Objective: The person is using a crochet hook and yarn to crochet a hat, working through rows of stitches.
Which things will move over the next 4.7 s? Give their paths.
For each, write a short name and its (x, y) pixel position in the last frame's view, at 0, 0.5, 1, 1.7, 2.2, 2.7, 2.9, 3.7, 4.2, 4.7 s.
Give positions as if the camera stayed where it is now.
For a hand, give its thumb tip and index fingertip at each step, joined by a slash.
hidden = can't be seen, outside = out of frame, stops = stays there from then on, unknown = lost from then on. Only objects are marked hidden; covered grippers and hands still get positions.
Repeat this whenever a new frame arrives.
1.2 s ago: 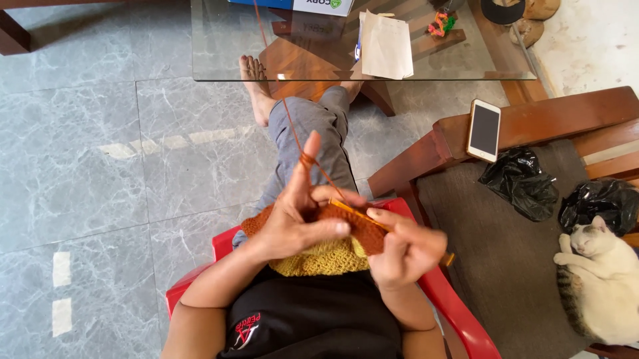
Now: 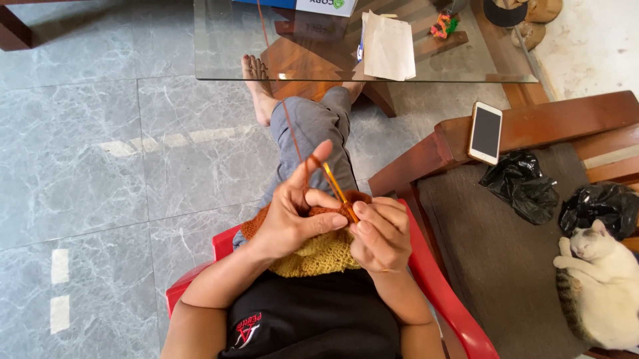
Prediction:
orange crochet hook: (344, 199) (342, 202) (408, 227) (334, 128) (321, 112) (358, 167) (370, 191) (382, 214) (362, 205) (354, 162)
yellow and rust crocheted hat: (318, 246) (315, 248) (321, 243) (301, 216) (297, 215) (299, 232) (304, 236) (302, 240) (298, 246) (306, 229)
left hand: (348, 223)/(329, 145) (341, 224)/(331, 151) (332, 220)/(344, 178) (290, 145)/(293, 153) (284, 135)/(289, 137) (315, 168)/(317, 172) (326, 183)/(331, 178) (318, 198)/(328, 155) (335, 207)/(334, 159) (310, 175)/(312, 174)
right hand: (351, 225)/(355, 228) (353, 225)/(353, 227) (421, 230)/(418, 227) (468, 284)/(453, 286) (595, 227)/(579, 237) (466, 210)/(454, 184) (346, 194)/(343, 174) (379, 217)/(367, 205) (361, 204)/(349, 198) (332, 205)/(357, 197)

